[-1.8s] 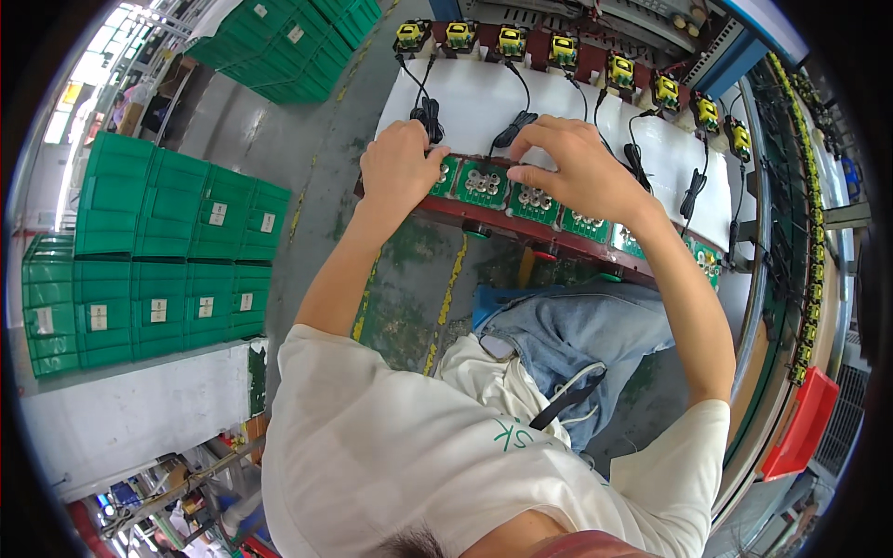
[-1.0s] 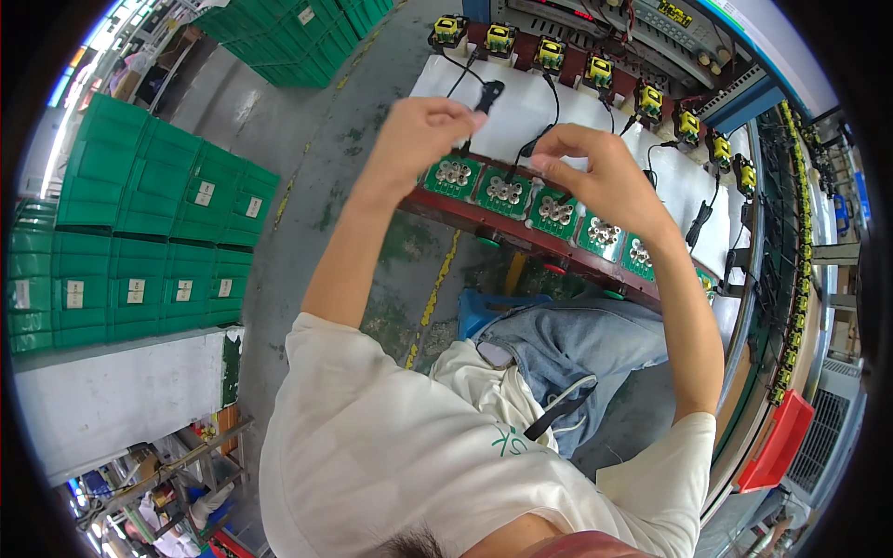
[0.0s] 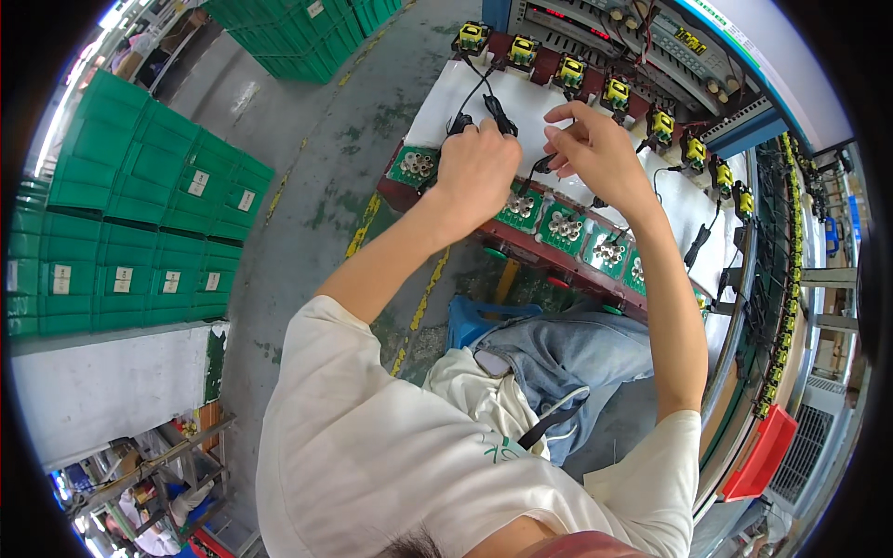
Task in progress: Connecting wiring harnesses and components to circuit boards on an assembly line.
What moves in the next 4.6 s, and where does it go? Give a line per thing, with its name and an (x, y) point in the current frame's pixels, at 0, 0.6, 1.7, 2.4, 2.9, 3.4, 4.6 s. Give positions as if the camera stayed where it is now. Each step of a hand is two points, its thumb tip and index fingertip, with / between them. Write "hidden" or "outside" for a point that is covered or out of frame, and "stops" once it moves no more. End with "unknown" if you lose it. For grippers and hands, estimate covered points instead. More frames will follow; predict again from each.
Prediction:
bundled black cable: (459, 126) (383, 54) (422, 93) (430, 99) (435, 109) (443, 109) (443, 109)
bundled black cable: (500, 116) (437, 168) (474, 159) (491, 153) (529, 142) stops
left hand: (491, 164)/(491, 154) (364, 108)/(367, 90) (416, 145)/(417, 135) (421, 146)/(420, 139) (414, 152)/(414, 147) (493, 270)/(493, 268) (596, 226)/(570, 231)
right hand: (552, 134)/(548, 127) (453, 171)/(444, 157) (474, 173)/(458, 163) (487, 160)/(478, 155) (484, 176)/(479, 174) (538, 294)/(541, 270) (695, 290)/(694, 322)

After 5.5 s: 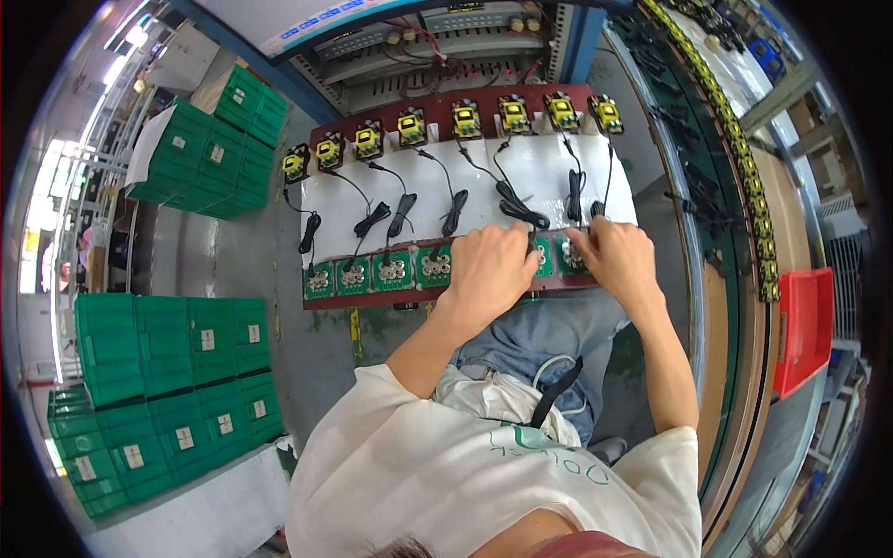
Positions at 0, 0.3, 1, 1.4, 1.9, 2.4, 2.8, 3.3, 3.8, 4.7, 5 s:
yellow and black adapter board with cable: (466, 120) (466, 120) (471, 109) (475, 56) (755, 347) (814, 331) (794, 316) stops
yellow and black adapter board with cable: (513, 114) (513, 114) (513, 114) (513, 114) (513, 114) (513, 114) (513, 114) (513, 114) (503, 117) (761, 462) (736, 468)
yellow and black adapter board with cable: (561, 113) (561, 113) (556, 106) (578, 55) (778, 245) (814, 331) (794, 293) stops
yellow and black adapter board with cable: (604, 114) (604, 114) (604, 114) (604, 114) (604, 114) (604, 114) (604, 114) (604, 114) (630, 72) (764, 463) (736, 468)
left hand: (532, 245)/(503, 253) (528, 248)/(502, 252) (470, 136)/(469, 116) (505, 99)/(502, 21) (719, 380)/(799, 357) (551, 282)/(546, 269) (528, 256)/(504, 258) (547, 223)/(516, 227) (519, 134)/(504, 96) (645, 438)/(678, 420) (580, 392)/(592, 379)
right hand: (579, 229)/(605, 244) (569, 233)/(594, 243) (548, 136)/(542, 113) (557, 89)/(568, 53) (731, 351)/(733, 312) (830, 320)/(825, 319) (802, 293)/(804, 298) (614, 150)/(633, 161) (606, 85)/(623, 69) (763, 453)/(757, 451) (741, 466)/(738, 471)

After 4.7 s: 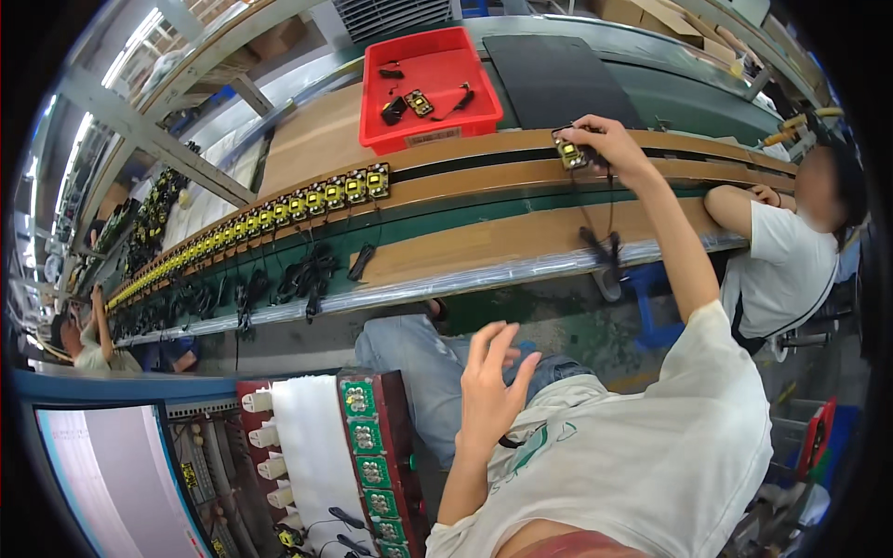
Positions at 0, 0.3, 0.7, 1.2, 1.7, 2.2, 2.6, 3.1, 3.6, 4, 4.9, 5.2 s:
yellow and black adapter board with cable: (573, 151) (594, 154) (595, 152) (675, 161) (675, 161) hidden hidden hidden hidden hidden hidden hidden
yellow and black adapter board with cable: (573, 148) (595, 153) (595, 152) (675, 161) (675, 161) hidden hidden hidden hidden hidden hidden hidden
yellow and black adapter board with cable: (315, 199) (315, 199) (315, 199) (315, 199) (351, 187) (455, 168) (485, 162) (477, 278) (415, 479) (410, 502) (374, 534) (363, 527)
yellow and black adapter board with cable: (335, 193) (335, 193) (335, 193) (335, 193) (335, 193) (335, 193) (510, 164) (500, 261) (420, 471) (413, 499) (369, 534) (356, 528)
yellow and black adapter board with cable: (356, 187) (356, 187) (356, 187) (356, 187) (356, 187) (356, 187) (535, 160) (533, 236) (378, 421) (255, 413) (256, 446) (256, 446)
yellow and black adapter board with cable: (377, 181) (377, 181) (377, 181) (377, 181) (421, 163) (541, 160) (553, 152) (545, 218) (362, 406) (249, 421) (247, 397) (250, 395)
left hand: (535, 362)/(515, 325) (507, 394)/(496, 379) (491, 398)/(481, 389) (512, 400)/(503, 405) (493, 410)/(491, 403) (461, 181)/(430, 167) (511, 162)/(481, 152) (477, 267)/(455, 248) (416, 482)/(391, 464) (416, 505)/(389, 488) (369, 544)/(349, 522) (353, 535)/(338, 522)
right hand: (567, 133)/(567, 141) (594, 137)/(600, 136) (592, 150)/(591, 128) (482, 138)/(480, 125) (346, 206)/(357, 176) (562, 146)/(576, 139) (531, 153)/(542, 139) (531, 224)/(521, 202) (375, 422)/(353, 402) (241, 420)/(248, 410) (233, 398)/(249, 379) (246, 412)/(255, 385)

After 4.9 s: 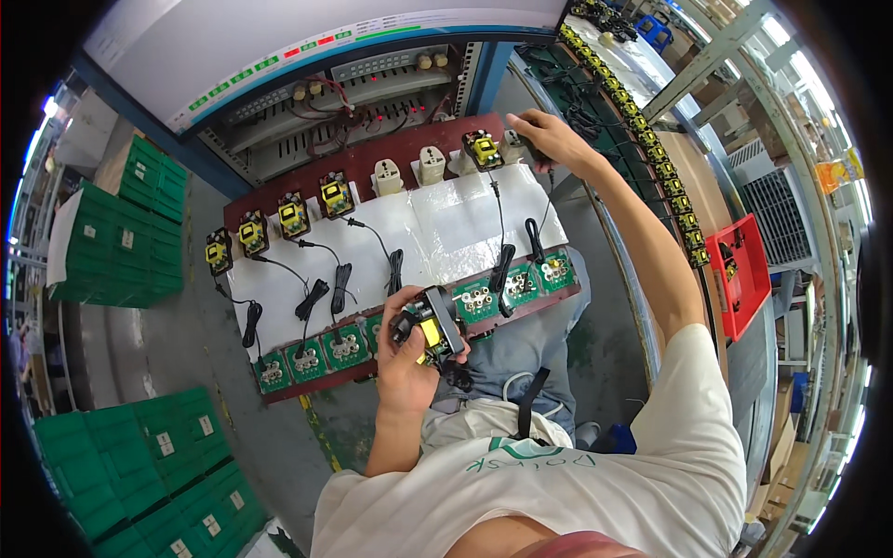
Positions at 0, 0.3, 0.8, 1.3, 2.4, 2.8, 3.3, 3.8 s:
yellow and black adapter board with cable: (426, 329) (427, 311) (384, 171) (375, 176) (343, 175) (397, 181) stops
yellow and black adapter board with cable: (435, 326) (439, 306) (417, 162) (425, 165) (442, 165) stops
left hand: (420, 330)/(418, 286) (421, 303)/(411, 271) (404, 150)/(391, 148) (399, 148)/(388, 147) (372, 145)/(333, 150) (441, 307)/(431, 285) (435, 327)/(426, 296) (398, 215)/(383, 159)
right hand: (513, 116)/(524, 133) (486, 128)/(506, 137) (595, 210)/(596, 194) (596, 252)/(599, 231) (588, 262)/(589, 249) (569, 283)/(567, 266) (523, 281)/(525, 268) (515, 284)/(520, 270)

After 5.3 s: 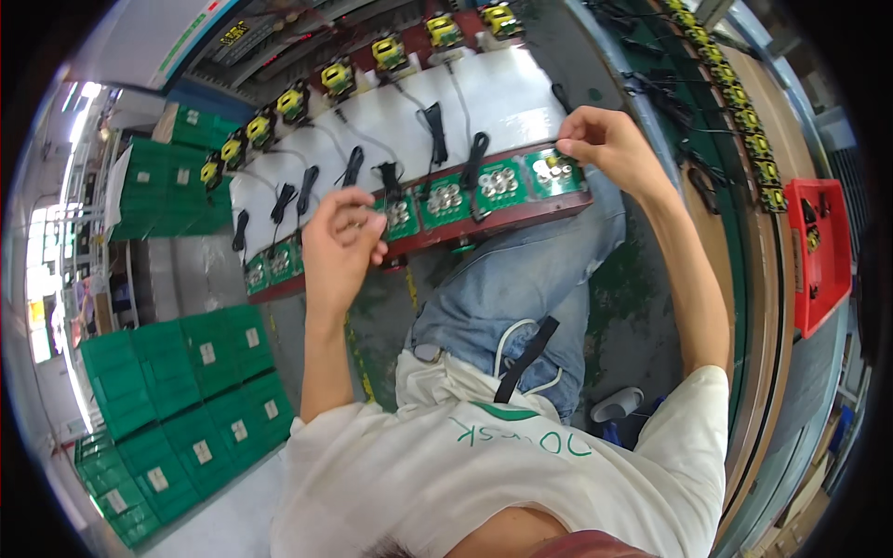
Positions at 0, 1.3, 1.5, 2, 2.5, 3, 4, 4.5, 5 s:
left hand: (382, 225)/(371, 203) (379, 196)/(377, 192) (404, 195)/(400, 193) (429, 191)/(427, 180) (422, 206)/(418, 194) (423, 203)/(420, 190) (438, 183)/(436, 169) (428, 181)/(421, 174) (428, 194)/(417, 205)
right hand: (564, 147)/(564, 144) (566, 146)/(567, 140) (500, 191)/(514, 184) (527, 172)/(534, 177) (500, 157)/(513, 170) (494, 162)/(506, 174) (577, 251)/(580, 250) (564, 284)/(566, 276) (567, 283)/(569, 275)

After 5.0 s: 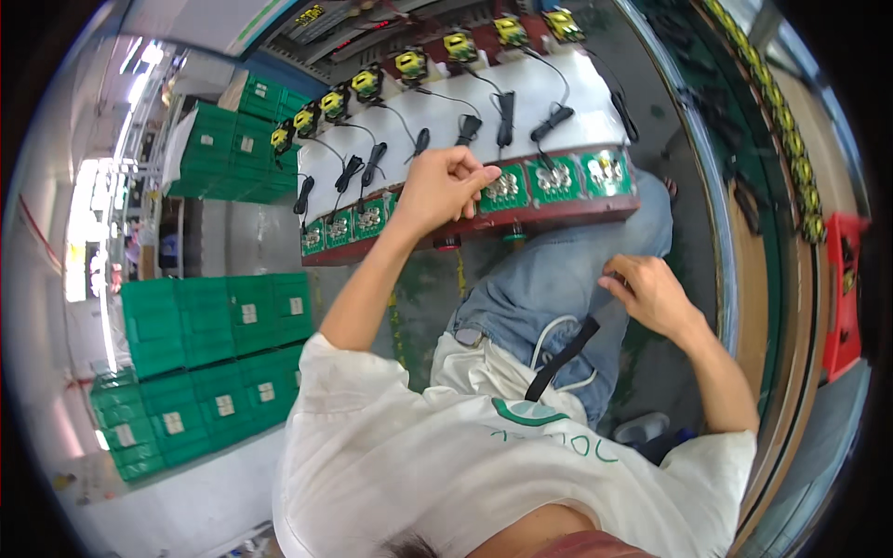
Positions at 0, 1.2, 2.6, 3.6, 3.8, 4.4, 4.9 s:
bundled black cable: (303, 195) (303, 195) (303, 195) (303, 195) (303, 195) (311, 190) (319, 187)
bundled black cable: (349, 173) (349, 173) (349, 173) (353, 164) (338, 171) (324, 191) (324, 191)
bundled black cable: (420, 142) (420, 142) (433, 145) (383, 170) stops
left hand: (488, 178)/(476, 187) (381, 187)/(370, 206) (381, 190)/(367, 209) (351, 198)/(342, 213) (338, 198)/(334, 215) (313, 213)/(303, 239) (253, 169)/(263, 197)
right hand: (610, 283)/(614, 276) (408, 205)/(449, 202) (406, 192)/(435, 191) (381, 217)/(421, 208) (441, 270)/(470, 269) (478, 324)/(490, 329) (417, 213)/(422, 196)

